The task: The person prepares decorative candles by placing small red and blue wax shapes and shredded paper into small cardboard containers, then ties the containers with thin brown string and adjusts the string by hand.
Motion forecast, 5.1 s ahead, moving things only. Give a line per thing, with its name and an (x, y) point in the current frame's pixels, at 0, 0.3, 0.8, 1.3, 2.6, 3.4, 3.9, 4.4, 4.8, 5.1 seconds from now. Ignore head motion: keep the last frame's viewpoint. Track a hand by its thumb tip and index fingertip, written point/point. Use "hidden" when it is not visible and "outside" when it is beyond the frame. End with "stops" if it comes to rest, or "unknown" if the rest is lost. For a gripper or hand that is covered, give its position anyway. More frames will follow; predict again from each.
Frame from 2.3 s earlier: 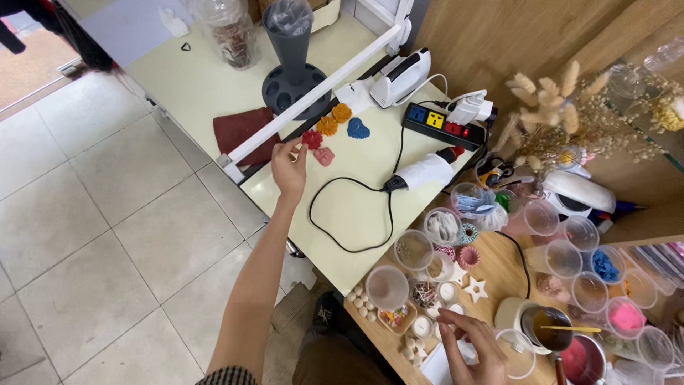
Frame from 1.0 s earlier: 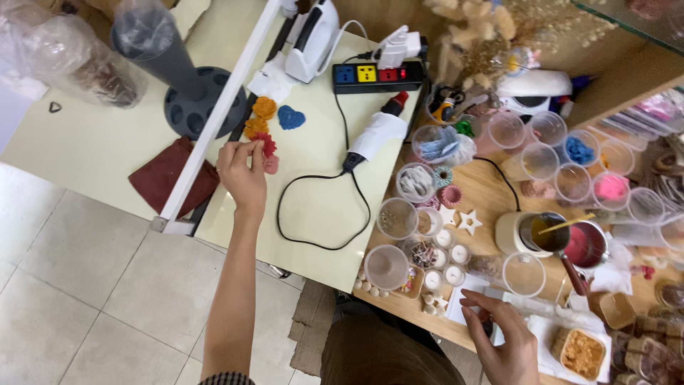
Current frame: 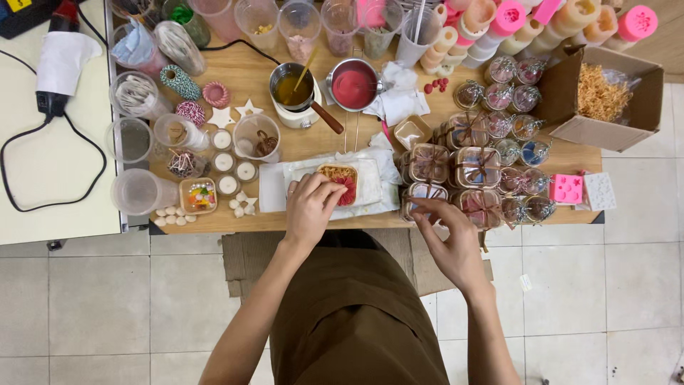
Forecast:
round kraft paper tag: hidden hidden hidden hidden hidden (112, 112) (195, 131) (344, 179) (360, 207) (361, 207)
left hand: (344, 190)/(339, 189) (346, 187)/(340, 186) (346, 187)/(341, 186) (349, 191)/(343, 181) (111, 157)/(99, 142) (114, 133)/(128, 130) (179, 135)/(183, 139) (327, 179)/(325, 169) (323, 218)/(316, 205) (321, 222)/(313, 209)
right hand: (416, 216)/(415, 198) (416, 223)/(416, 203) (412, 218)/(412, 198) (399, 211)/(398, 193) (158, 131)/(163, 124) (128, 124)/(114, 111) (236, 135)/(241, 113) (359, 185)/(362, 177) (368, 205)/(371, 201) (370, 206)/(375, 203)

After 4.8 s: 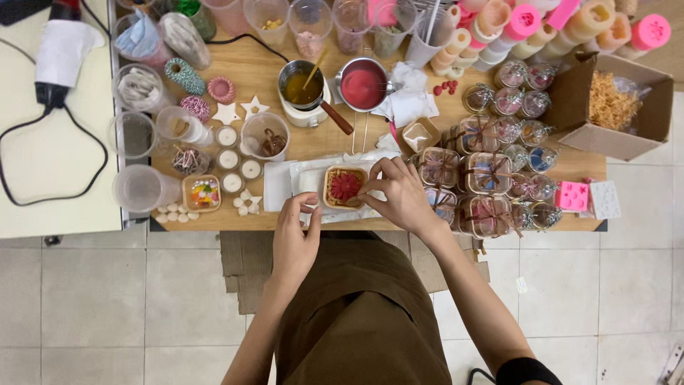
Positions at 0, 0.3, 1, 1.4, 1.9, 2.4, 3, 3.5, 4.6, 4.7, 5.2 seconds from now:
left hand: (319, 210)/(312, 197) (318, 214)/(310, 200) (311, 204)/(303, 190) (271, 180)/(265, 167) (179, 87)/(184, 86) outside outside outside (342, 190)/(344, 187) stops
right hand: (364, 199)/(368, 194) (366, 199)/(371, 196) (360, 199)/(364, 193) (363, 180)/(368, 173) (345, 84)/(345, 88) (383, 132)/(386, 130) (378, 134)/(379, 133) (384, 135)/(385, 135) (398, 181)/(394, 175) (396, 181)/(391, 173) (369, 198)/(374, 192)

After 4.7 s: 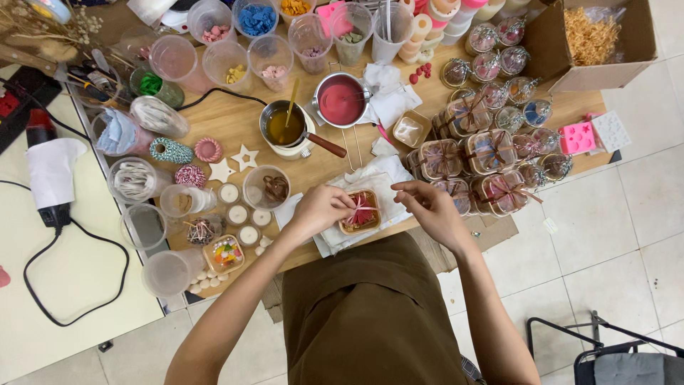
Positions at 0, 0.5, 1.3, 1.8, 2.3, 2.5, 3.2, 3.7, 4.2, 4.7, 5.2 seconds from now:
clear square plastic lid: hidden hidden hidden hidden hidden hidden (382, 179) (394, 197) (356, 218) (348, 214) (349, 212)
left hand: (351, 213)/(351, 209) (353, 211)/(353, 207) (347, 229)/(344, 218) (347, 232)/(344, 220) (354, 243)/(345, 209) (350, 249)/(337, 215) (388, 229)/(333, 166) (384, 225)/(387, 147) (319, 221)/(318, 211) (330, 220)/(333, 212) (330, 210)/(332, 207)
right hand: (401, 195)/(395, 187) (380, 217)/(383, 209) (368, 201)/(367, 196) (368, 202)/(366, 196) (413, 114)/(413, 101) (384, 112)/(385, 95) (422, 191)/(415, 196) (395, 230)/(403, 165) (363, 245)/(357, 200) (355, 238)/(343, 193) (357, 234)/(341, 190)

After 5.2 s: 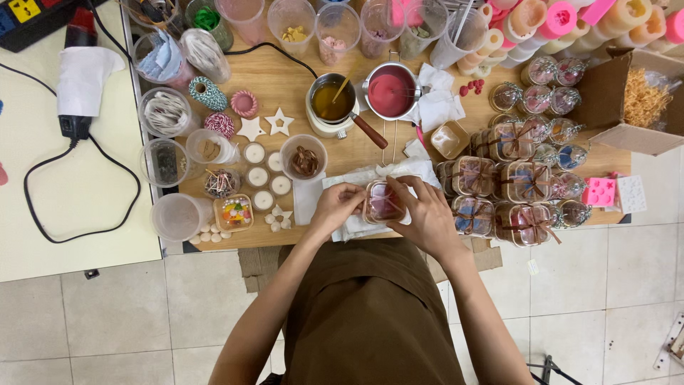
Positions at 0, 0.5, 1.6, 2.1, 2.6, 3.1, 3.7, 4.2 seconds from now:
left hand: (364, 194)/(366, 192) (365, 217)/(363, 213) (365, 187)/(364, 184) (367, 189)/(364, 184) (371, 221)/(361, 203) (370, 218)/(366, 213) (373, 217)/(369, 208) (371, 211)/(366, 199)
right hand: (392, 225)/(389, 178) (393, 225)/(393, 175) (400, 219)/(389, 171) (400, 216)/(386, 172) (397, 220)/(398, 168) (401, 211)/(402, 171) (408, 181)/(404, 167) (398, 219)/(379, 180)

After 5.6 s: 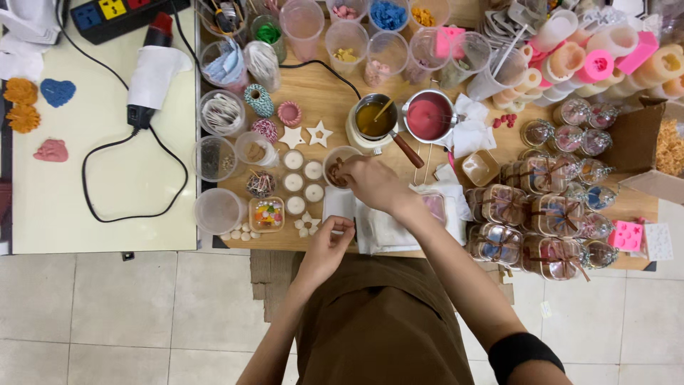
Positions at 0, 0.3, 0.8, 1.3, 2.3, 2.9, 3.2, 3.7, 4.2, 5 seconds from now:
thin brown ribbon: (339, 173) (336, 173) (371, 178) (493, 187) (494, 201) (495, 213) (509, 218) (512, 192) (495, 210) (504, 192)
left hand: (352, 231)/(349, 226) (341, 227)/(340, 221) (371, 167)/(381, 168) (439, 206)/(427, 228) (419, 236)/(430, 247) (414, 242)/(425, 253) (403, 239)/(412, 250) (406, 236)/(419, 244) (406, 237)/(417, 246) (399, 233)/(411, 240)
right hand: (353, 178)/(345, 176) (339, 174)/(341, 174) (382, 170)/(370, 164) (570, 156)/(571, 148) (561, 170)/(552, 176) (619, 131)/(617, 150) (621, 148)/(625, 176) (639, 145)/(631, 161) outside (648, 145)/(638, 159)

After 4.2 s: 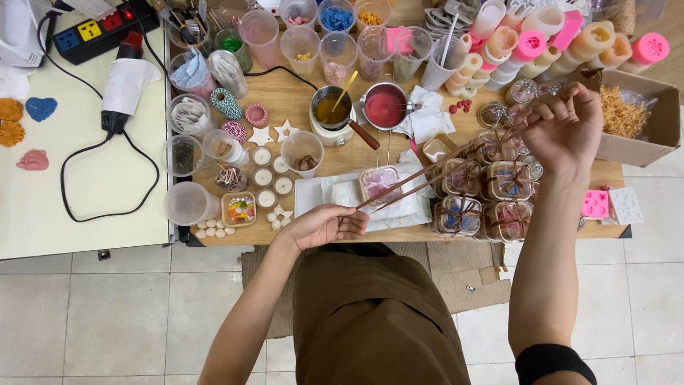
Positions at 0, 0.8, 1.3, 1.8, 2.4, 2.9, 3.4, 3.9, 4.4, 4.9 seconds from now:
thin brown ribbon: (427, 173) (432, 154) (468, 115) (473, 173) (465, 174) (415, 202) (381, 218) (353, 222) (352, 232) (352, 232)
left hand: (351, 209)/(364, 219) (347, 208)/(360, 215) (413, 178)/(429, 191) (396, 217)/(409, 232) (383, 227)/(394, 240) (353, 249)/(357, 255) (374, 216)/(380, 224) (361, 191)/(352, 187) (380, 189)/(372, 167) (377, 193)/(372, 168)
right hand: (584, 88)/(580, 97) (544, 92)/(536, 105) (541, 87)/(545, 103) (579, 77)/(575, 93) (580, 72)/(575, 88) (477, 154)/(469, 163) (396, 214)/(388, 218) (400, 183)/(408, 184) stops

